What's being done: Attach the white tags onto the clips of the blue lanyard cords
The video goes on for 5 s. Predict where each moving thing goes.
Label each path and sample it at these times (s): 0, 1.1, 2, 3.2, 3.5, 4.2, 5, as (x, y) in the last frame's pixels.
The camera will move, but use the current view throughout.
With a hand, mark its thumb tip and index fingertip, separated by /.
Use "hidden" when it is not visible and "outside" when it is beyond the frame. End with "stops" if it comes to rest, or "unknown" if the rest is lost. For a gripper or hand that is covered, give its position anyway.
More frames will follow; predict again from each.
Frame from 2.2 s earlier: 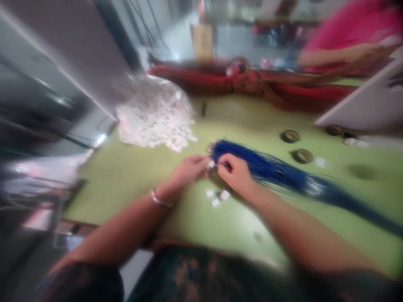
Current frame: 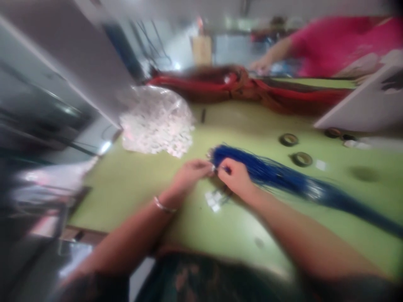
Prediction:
bundle of blue lanyard cords: (278, 176) (278, 178) (277, 177) (268, 166) (276, 172) stops
small white tag: (213, 169) (208, 183) hidden hidden hidden hidden hidden
small white tag: hidden (184, 153) (212, 169) (228, 190) (232, 195) hidden hidden
small white tag: hidden hidden hidden hidden hidden (183, 156) (201, 163)
left hand: (213, 169)/(212, 168) (183, 153)/(187, 151) (212, 166)/(211, 169) unknown
right hand: (220, 171)/(219, 173) (219, 167)/(214, 164) (220, 173)/(219, 176) (223, 171)/(227, 169) (236, 160)/(234, 160) (223, 177)/(220, 175) (220, 166)/(219, 168)

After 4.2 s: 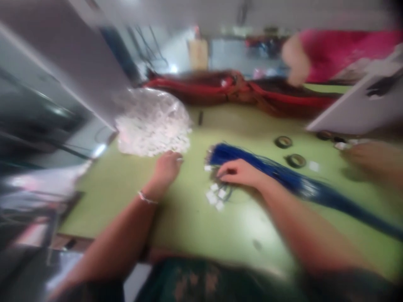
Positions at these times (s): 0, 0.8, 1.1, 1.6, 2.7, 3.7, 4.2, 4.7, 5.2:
small white tag: (180, 159) (198, 166) (207, 169) (210, 171) (213, 170) hidden hidden hidden hidden
small white tag: hidden hidden hidden hidden hidden hidden hidden (173, 152) (211, 169)
left hand: (181, 159)/(182, 160) (210, 182)/(217, 181) (204, 168)/(204, 165) (209, 170)/(209, 167) (212, 173)/(210, 171) (217, 183)/(221, 179) (180, 155)/(181, 154) (174, 153)/(175, 152) (212, 168)/(212, 170)
right hand: (221, 179)/(218, 178) (218, 168)/(216, 170) (216, 170)/(212, 172) (216, 173)/(213, 179) (216, 174)/(218, 182) (222, 160)/(221, 161) (215, 171)/(211, 171) (218, 172)/(216, 174) (220, 171)/(218, 174)

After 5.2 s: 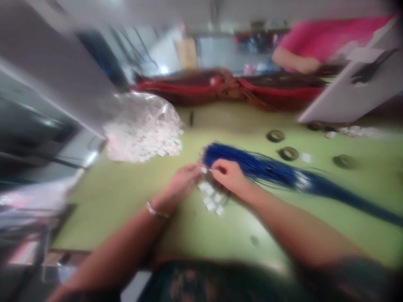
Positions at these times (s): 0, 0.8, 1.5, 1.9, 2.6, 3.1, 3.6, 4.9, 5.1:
small white tag: (205, 169) (205, 172) (208, 175) (214, 187) hidden hidden hidden hidden hidden
left hand: (205, 169)/(205, 170) (205, 167)/(204, 175) (208, 174)/(207, 175) (216, 189)/(217, 188) (202, 161)/(208, 157) (199, 152)/(206, 154) (200, 152)/(207, 154) (176, 153)/(179, 153) (175, 153)/(178, 154)
right hand: (213, 170)/(212, 174) (213, 174)/(212, 178) (215, 177)/(214, 181) (217, 174)/(214, 178) (208, 178)/(211, 172) (207, 178)/(208, 170) (212, 159)/(212, 162) (210, 164)/(209, 163) (211, 164)/(210, 164)

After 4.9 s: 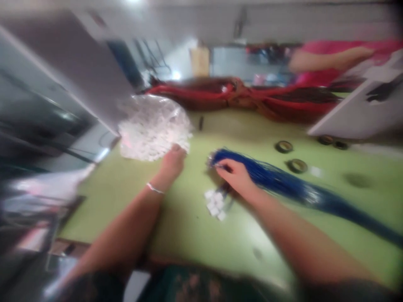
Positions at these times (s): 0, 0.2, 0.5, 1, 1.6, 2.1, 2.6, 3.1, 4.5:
small white tag: hidden hidden (195, 155) (214, 169) (217, 172) (216, 175) (209, 189) stops
small white tag: hidden hidden hidden hidden hidden hidden hidden (208, 166) (215, 173)
left hand: (184, 156)/(187, 156) (183, 155)/(186, 156) (194, 154)/(196, 154) (213, 166)/(212, 173) (216, 169)/(214, 171) (215, 170)/(214, 175) (190, 154)/(194, 152) (207, 163)/(208, 166) (217, 174)/(215, 179)
right hand: (218, 169)/(216, 168) (219, 169)/(218, 169) (220, 168)/(220, 170) (222, 172)/(222, 173) (220, 175)/(220, 175) (221, 177)/(217, 180) (218, 170)/(217, 172) (221, 170)/(221, 173) (220, 176)/(219, 180)

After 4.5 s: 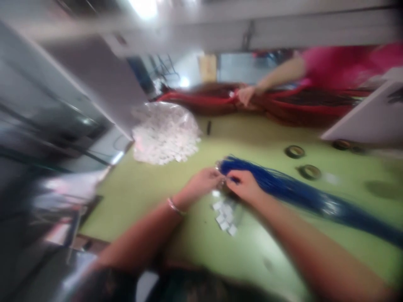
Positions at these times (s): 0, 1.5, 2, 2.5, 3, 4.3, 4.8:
small white tag: hidden (220, 174) (222, 176) (226, 189) hidden hidden hidden
left hand: (224, 179)/(222, 183) (222, 170)/(219, 175) (222, 173)/(220, 175) (229, 189)/(228, 191) (184, 159)/(183, 155) (222, 176)/(222, 174) (221, 173)/(221, 176)
right hand: (227, 181)/(226, 184) (228, 178)/(226, 180) (228, 177)/(227, 183) (229, 165)/(228, 171) (227, 173)/(226, 167) (228, 174)/(227, 178) (227, 173)/(227, 175)

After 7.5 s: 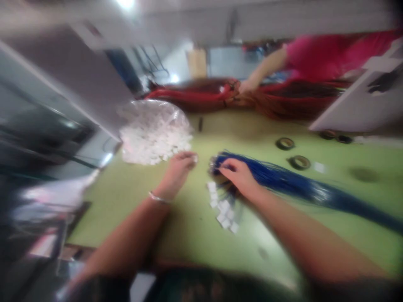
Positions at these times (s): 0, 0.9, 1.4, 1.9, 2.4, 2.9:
bundle of blue lanyard cords: (280, 180) (281, 178) (279, 178) (279, 178) (281, 179) (270, 189)
small white tag: (195, 159) (215, 170) (216, 170) (218, 173) hidden hidden
left hand: (196, 159)/(197, 155) (215, 168)/(216, 172) (217, 171)/(215, 171) (217, 172)/(216, 172) (249, 206)/(240, 198) (214, 209)/(214, 202)
right hand: (220, 169)/(221, 171) (221, 174)/(220, 176) (221, 175)/(220, 175) (221, 176)/(221, 180) (231, 149)/(228, 154) (217, 153)/(215, 157)

